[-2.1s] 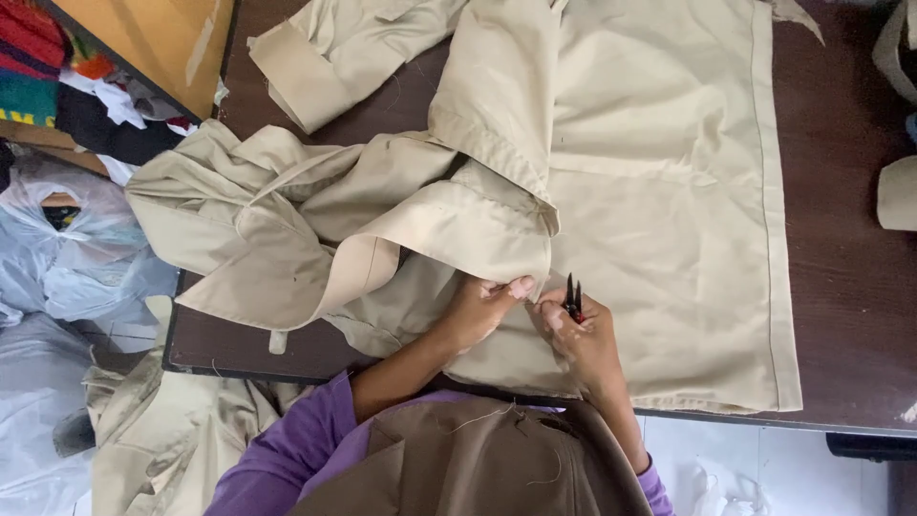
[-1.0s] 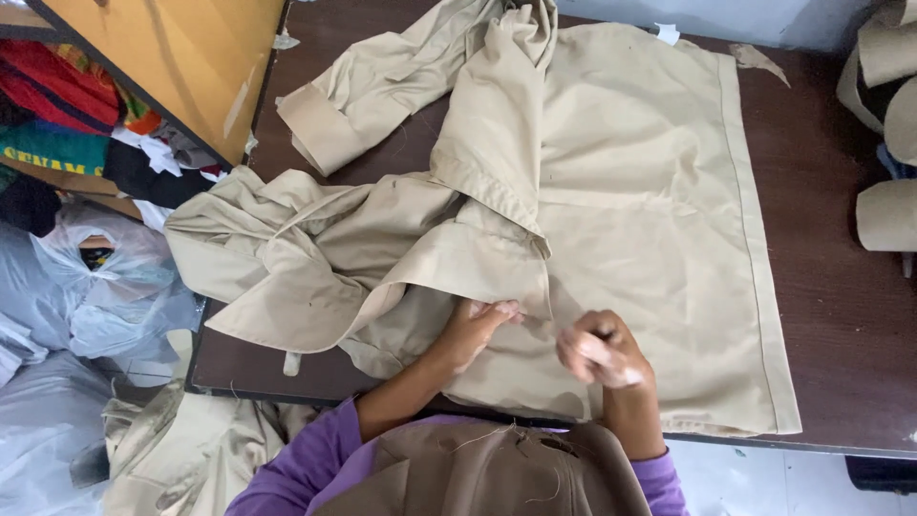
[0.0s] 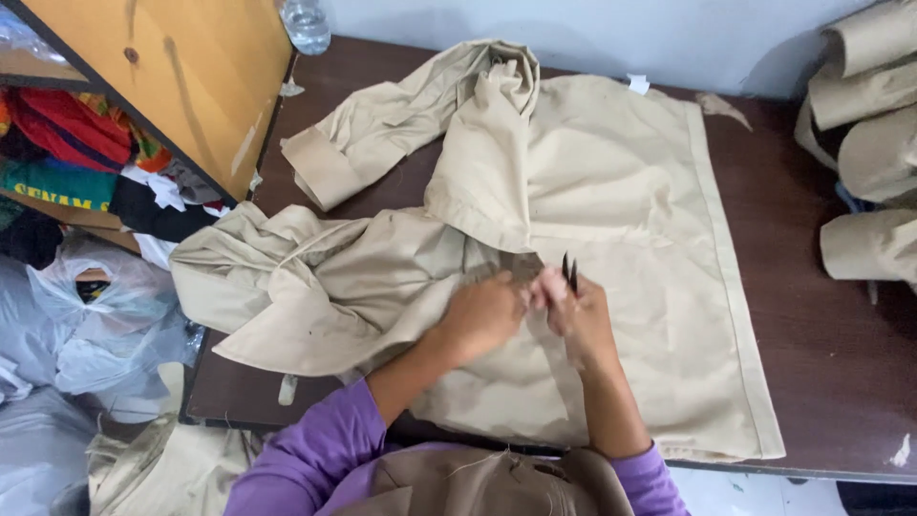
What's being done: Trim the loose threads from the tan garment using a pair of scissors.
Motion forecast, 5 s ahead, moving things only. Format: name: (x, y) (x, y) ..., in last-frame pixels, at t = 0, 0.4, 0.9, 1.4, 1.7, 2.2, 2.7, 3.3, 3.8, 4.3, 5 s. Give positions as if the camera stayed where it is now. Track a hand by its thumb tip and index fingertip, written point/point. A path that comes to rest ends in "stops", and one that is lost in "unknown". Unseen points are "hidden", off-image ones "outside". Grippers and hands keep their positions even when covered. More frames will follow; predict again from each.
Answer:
tan shirt: (494, 258) (495, 251) (487, 242) (489, 239) (492, 243) (491, 239) (488, 240) (488, 239) (469, 236) (463, 239) (462, 242)
black thread snips: (570, 275) (546, 237) (510, 274) (544, 267) (529, 270) (504, 288) (527, 308) (498, 301) (491, 316) (473, 320) (490, 288)
left hand: (526, 307)/(519, 306) (481, 250)/(482, 244) (480, 235)/(492, 232) (461, 242)/(475, 244) (470, 244)/(481, 246) (474, 246)/(479, 238) (473, 243)/(483, 237) (477, 254)/(489, 247) (446, 234)/(478, 234) stops
right hand: (548, 263)/(537, 288) (526, 232)/(517, 237) (486, 269)/(497, 292) (518, 259)/(524, 227) (514, 260)/(509, 261) (480, 280)/(493, 302) (502, 314)/(506, 321) (480, 316)/(487, 336) (474, 322)/(480, 316) (463, 319)/(471, 319) (474, 278)/(472, 274)

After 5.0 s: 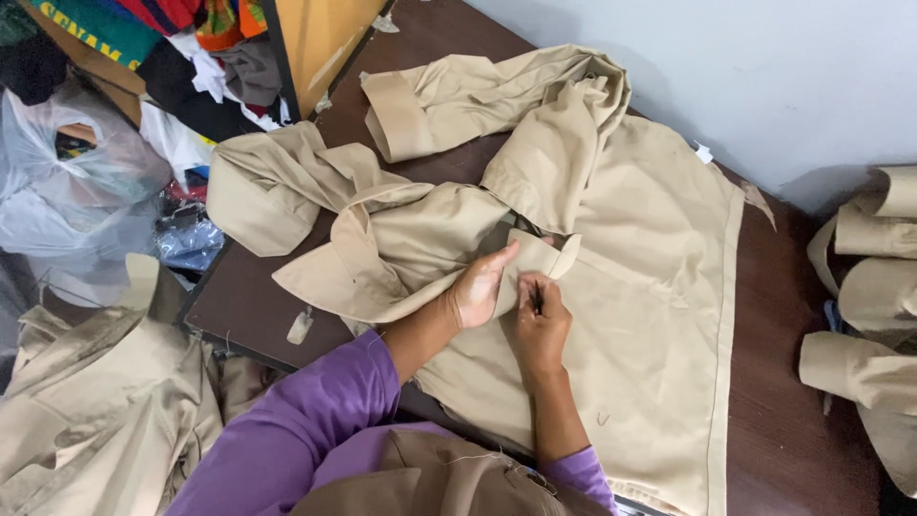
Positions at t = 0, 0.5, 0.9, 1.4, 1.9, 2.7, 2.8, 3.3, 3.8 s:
tan shirt: (533, 247) (532, 247) (532, 263) (539, 263) (566, 279) (650, 150) (603, 166) (546, 219) (530, 209)
black thread snips: (537, 298) (575, 266) (604, 241) (640, 210) (783, 352) outside outside (642, 182) (626, 210)
left hand: (522, 231)/(550, 243) (521, 240)/(548, 243) (549, 380)/(563, 346) (534, 337)/(574, 318) (528, 363)/(560, 363) (494, 242)/(522, 243) (497, 284)/(498, 288) (458, 283)/(454, 268) (457, 245)/(445, 245)
right hand: (523, 283)/(524, 278) (608, 373)/(604, 372) (575, 295)/(596, 268) (635, 211)/(640, 189) (750, 338)/(779, 311) outside (910, 281)/outside (609, 190)/(634, 164) (602, 221)/(630, 185)

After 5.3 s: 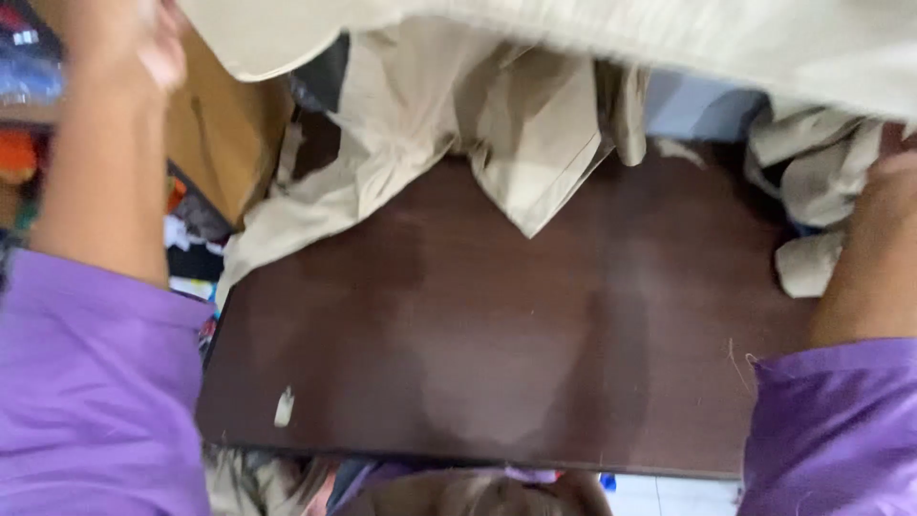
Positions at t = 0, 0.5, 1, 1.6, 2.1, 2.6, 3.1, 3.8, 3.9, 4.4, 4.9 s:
tan shirt: (487, 72) (505, 206) (498, 234) (491, 254) (490, 264) stops
black thread snips: hidden hidden hidden (526, 316) (536, 325) (504, 357) (466, 365) (488, 353) (495, 355) (471, 366) (462, 361)
right hand: outside/(906, 139) (723, 337)/(752, 319) (729, 300)/(723, 289) (527, 328)/(526, 299) (537, 328)/(531, 305) (495, 365)/(495, 337) (473, 371)/(469, 362) (486, 362)/(483, 346) (494, 365)/(491, 344) (476, 374)/(473, 361) (471, 367)/(468, 371)

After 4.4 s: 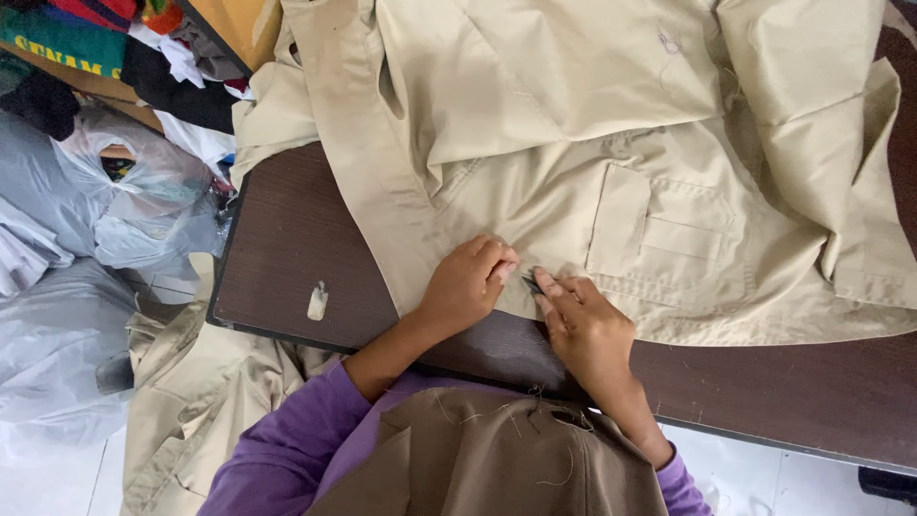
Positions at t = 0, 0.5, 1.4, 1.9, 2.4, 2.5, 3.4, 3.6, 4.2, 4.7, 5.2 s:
black thread snips: (536, 285) (527, 278) (556, 265) (572, 258) (530, 290) (524, 285) (547, 285) (556, 277) (549, 287) (535, 306) (598, 295)
left hand: (506, 269)/(513, 262) (503, 271)/(512, 265) (451, 312)/(451, 323) (505, 274)/(502, 271) (501, 273)/(505, 265) (502, 273)/(505, 263) (511, 313)/(487, 312) (512, 275)/(506, 272) (510, 265)/(509, 265) (451, 263)/(449, 287) (409, 247)/(416, 228)
right hand: (540, 294)/(539, 279) (537, 288)/(533, 291) (507, 313)/(502, 312) (543, 252)/(547, 240) (533, 301)/(540, 289) (537, 299)/(535, 291) (537, 290)/(542, 279) (545, 285)/(555, 268) (533, 291)/(549, 277) (516, 339)/(514, 317) (592, 302)/(584, 272)

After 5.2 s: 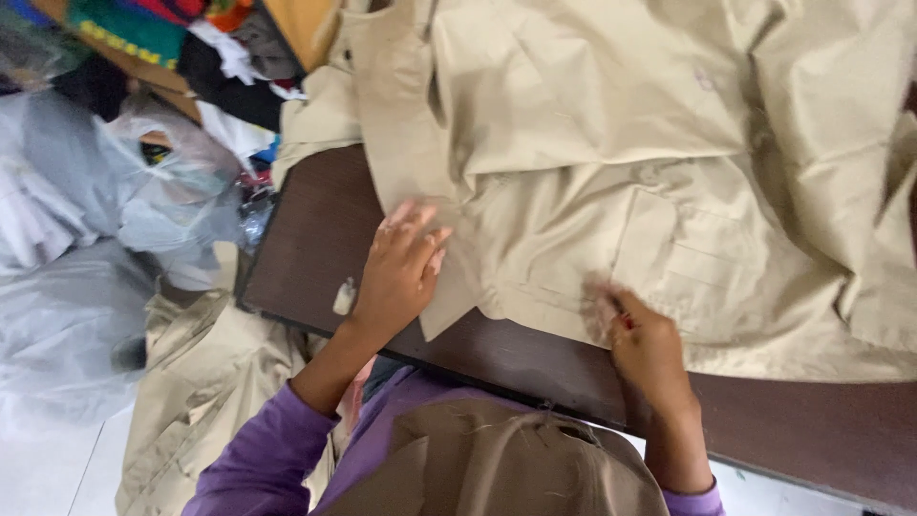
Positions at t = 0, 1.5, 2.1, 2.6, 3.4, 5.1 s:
tan shirt: (623, 172) (573, 178) (584, 160) (591, 163) (560, 151) (549, 171)
black thread snips: (622, 315) hidden (822, 397) (818, 421) (765, 370) outside
left hand: (446, 251)/(453, 233) (580, 207)/(590, 175) (585, 220)/(592, 200) (798, 342)/(764, 310) (733, 347)/(733, 346) unknown
right hand: (615, 322)/(609, 292) (884, 271)/(889, 259) (792, 378)/(832, 366) (806, 406)/(817, 395) (768, 389)/(772, 386) (912, 479)/outside

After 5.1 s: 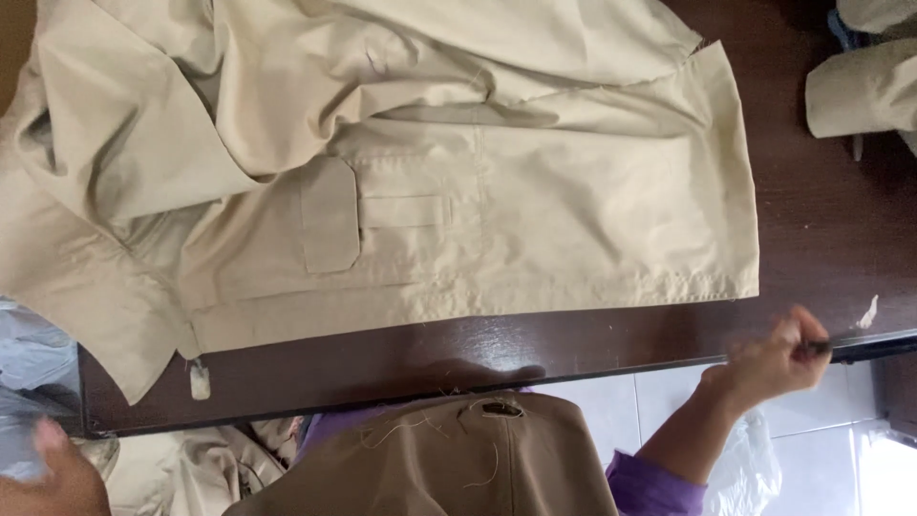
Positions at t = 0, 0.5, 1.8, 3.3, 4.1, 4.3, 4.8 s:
tan shirt: (380, 158) (384, 167) (403, 184) (392, 200) (371, 198) (371, 198) (384, 195)
black thread snips: (820, 347) (663, 241) (467, 242) (447, 308) (508, 257) (506, 267) (494, 248)
right hand: (782, 323)/(789, 310) (663, 244)/(671, 223) (464, 241)/(444, 221) (465, 314)/(445, 300) (491, 257)/(494, 238) (481, 264)/(489, 249) (494, 259)/(495, 250)

